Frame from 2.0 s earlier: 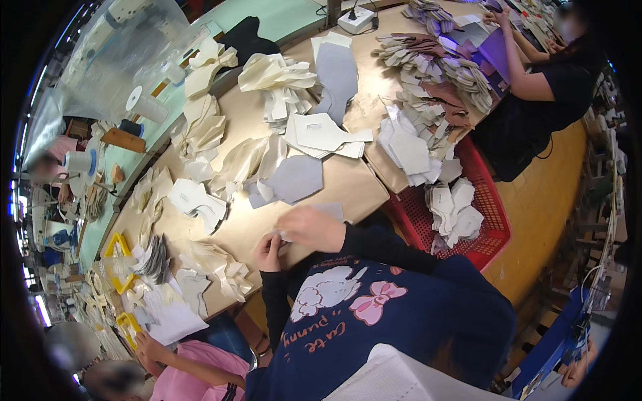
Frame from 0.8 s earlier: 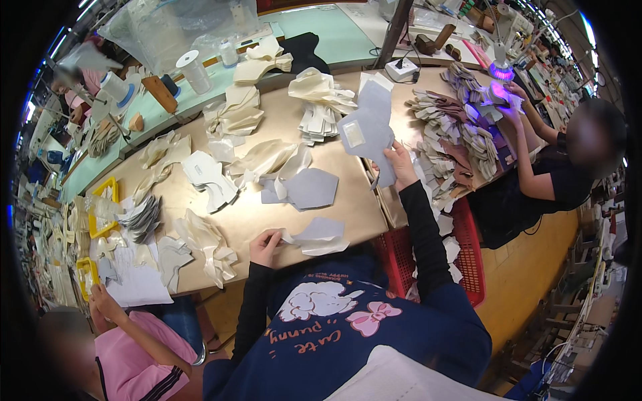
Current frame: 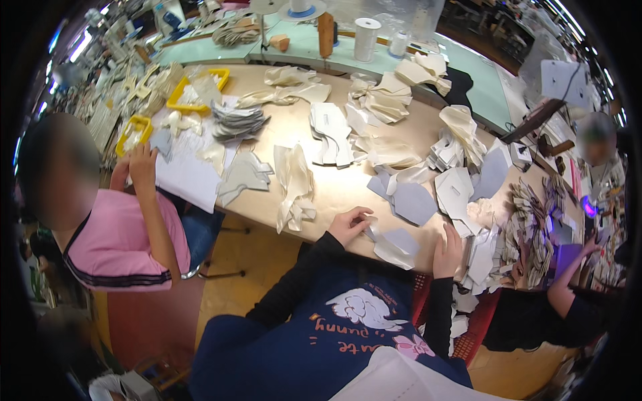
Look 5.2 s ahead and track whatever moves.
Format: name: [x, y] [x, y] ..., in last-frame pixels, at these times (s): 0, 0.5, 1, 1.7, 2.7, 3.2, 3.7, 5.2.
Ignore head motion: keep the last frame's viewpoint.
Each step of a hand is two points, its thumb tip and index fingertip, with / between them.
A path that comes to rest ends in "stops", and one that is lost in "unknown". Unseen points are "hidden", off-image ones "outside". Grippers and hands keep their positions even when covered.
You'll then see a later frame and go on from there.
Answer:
stack of white-and-grey shoe panels: [456, 192] [456, 192] [456, 192] [456, 192] [456, 192] [456, 192] [456, 192] [436, 205]
left hand: [367, 222]/[370, 215] [357, 217]/[356, 205] [331, 252]/[341, 251] [323, 223]/[322, 214] [315, 226]/[311, 221] [313, 229]/[309, 226] [312, 227]/[308, 226] [339, 263]/[338, 255]
right hand: [441, 238]/[446, 226] [439, 256]/[440, 249] [426, 251]/[430, 246] [424, 259]/[426, 252] [431, 262]/[429, 255] [432, 263]/[431, 255] [430, 259]/[431, 252] [449, 220]/[450, 201]

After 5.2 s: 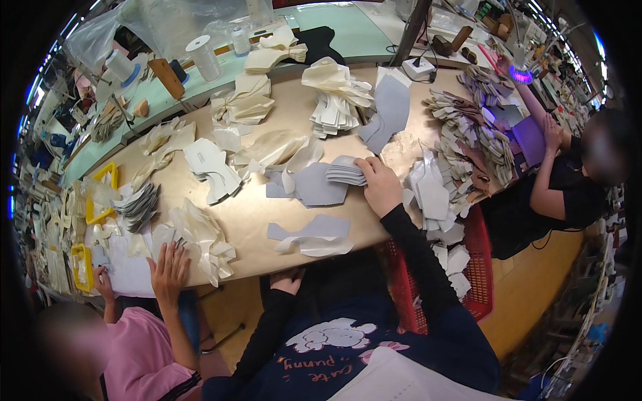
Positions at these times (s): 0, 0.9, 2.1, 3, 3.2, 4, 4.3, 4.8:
stack of white-and-grey shoe panels: [348, 171] [368, 147] [337, 170] [362, 154] stops
grey shoe panel: [321, 228] [321, 228] [321, 228] [321, 228] [321, 228] [321, 235] [339, 220] [330, 219]
thin white backing sheet: [321, 247] [321, 247] [321, 247] [321, 247] [321, 247] [365, 240] [340, 244] [322, 254]
left hand: [303, 274]/[298, 267] [302, 270]/[294, 259] [304, 265]/[292, 253] [304, 265]/[294, 253] [319, 280]/[314, 275] [315, 263]/[315, 243] [344, 264]/[335, 236] [314, 256]/[312, 246]
right hand: [373, 177]/[361, 159] [383, 159]/[382, 137] [351, 185]/[354, 147] [379, 159]/[380, 132] [360, 178]/[354, 154] [354, 236]/[348, 234] [345, 239]/[338, 237] [326, 251]/[320, 244]

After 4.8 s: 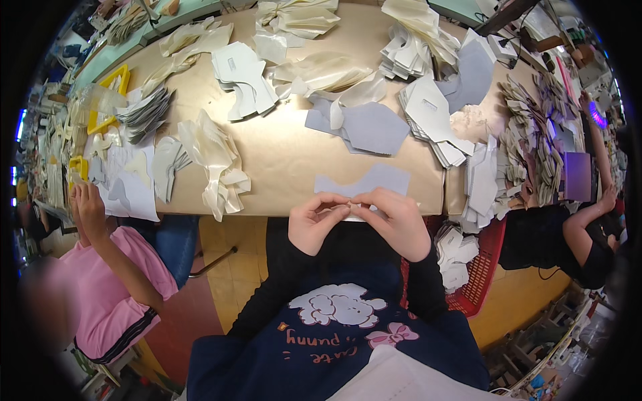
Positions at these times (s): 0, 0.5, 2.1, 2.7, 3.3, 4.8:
thin white backing sheet: [355, 213] [333, 203] [327, 189] [370, 215] [372, 198] [384, 187]
left hand: [344, 212]/[345, 199] [322, 196]/[320, 185] [318, 196]/[319, 189] [317, 192]/[319, 184] [314, 193]/[321, 186] [371, 204]/[372, 172]
right hand: [361, 211]/[357, 201] [342, 202]/[337, 194] [336, 193]/[332, 188] [379, 217]/[365, 183] [394, 193]/[391, 174] [382, 209]/[391, 189]

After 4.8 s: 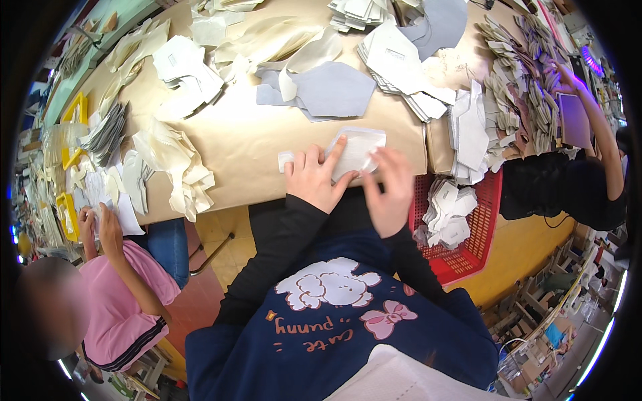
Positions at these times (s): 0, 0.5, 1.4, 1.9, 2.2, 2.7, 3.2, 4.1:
grey shoe panel: [354, 148] [353, 149] [346, 159] [477, 134] stops
thin white backing sheet: [356, 152] [352, 152] [344, 162] [477, 134] stops
grey shoe panel: [333, 90] [333, 90] [333, 90] [333, 90] [335, 91] [352, 163] [350, 166] [341, 167]
thin white backing sheet: hidden hidden [312, 52] [312, 52] [312, 52] [311, 60] [362, 42] [357, 164]
left hand: [347, 172]/[341, 138] [351, 174]/[339, 129] [328, 161]/[330, 147] [335, 139]/[338, 115] [320, 122]/[332, 105] [334, 184]/[338, 166] [291, 79]/[291, 65] [305, 171]/[311, 163]
right hand: [359, 177]/[364, 154] [372, 148]/[373, 124] [358, 166]/[361, 139] [496, 155]/[499, 146] [483, 147]/[489, 135] [316, 79]/[322, 66] [387, 49]/[382, 52] [362, 158]/[348, 157]

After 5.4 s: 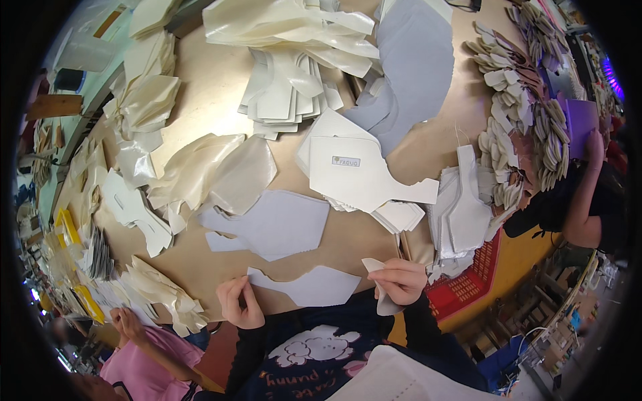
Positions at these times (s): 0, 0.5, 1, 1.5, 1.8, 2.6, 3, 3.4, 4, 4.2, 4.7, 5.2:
grey shoe panel: [319, 286] [317, 285] [320, 284] [305, 288] [305, 288] [305, 288] [305, 288] [307, 277] [313, 273] [317, 270] [327, 274] [329, 269]
thin white backing sheet: [382, 286] [379, 284] [406, 309] [300, 306] [301, 295] [299, 296] [302, 296] [313, 297] [316, 285] [319, 283] [327, 282] [329, 273]
left hand: [242, 284]/[243, 279] [270, 288]/[262, 271] [279, 285]/[276, 274] [267, 285]/[263, 286] [274, 289]/[266, 291] [263, 285]/[258, 282] [262, 281]/[259, 275] [262, 280]/[261, 272] [279, 277]/[270, 273] [289, 287]/[294, 280] [312, 282]/[317, 264] [322, 280]/[314, 255]
right hand: [379, 275]/[370, 273] [375, 272]/[368, 265] [398, 281]/[391, 277] [287, 292]/[278, 284] [281, 281]/[275, 275] [282, 278]/[276, 272] [275, 280]/[274, 275] [328, 288]/[317, 265] [344, 272]/[333, 249] [350, 273]/[339, 244] [349, 276]/[346, 250] [354, 265]/[354, 238]

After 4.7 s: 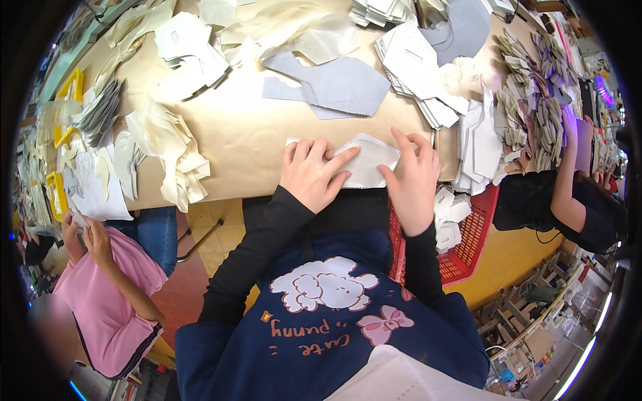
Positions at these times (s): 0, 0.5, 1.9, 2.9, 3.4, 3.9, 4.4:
grey shoe panel: [365, 158] [364, 160] [340, 154] [331, 158] [365, 173] [371, 181] [366, 165]
thin white backing sheet: [365, 163] [363, 162] [338, 153] [326, 160] [342, 171] [359, 175] [363, 179]
left hand: [340, 173]/[356, 148] [349, 176]/[354, 140] [342, 189]/[346, 174] [366, 176]/[362, 173] [323, 160]/[335, 160] [315, 163]/[334, 163] [322, 176]/[335, 172]
right hand: [381, 171]/[391, 134] [384, 167]/[389, 141] [384, 166]/[364, 160] [371, 181]/[364, 175] [386, 174]/[379, 175] [394, 176]/[393, 157] [389, 177]/[402, 150]

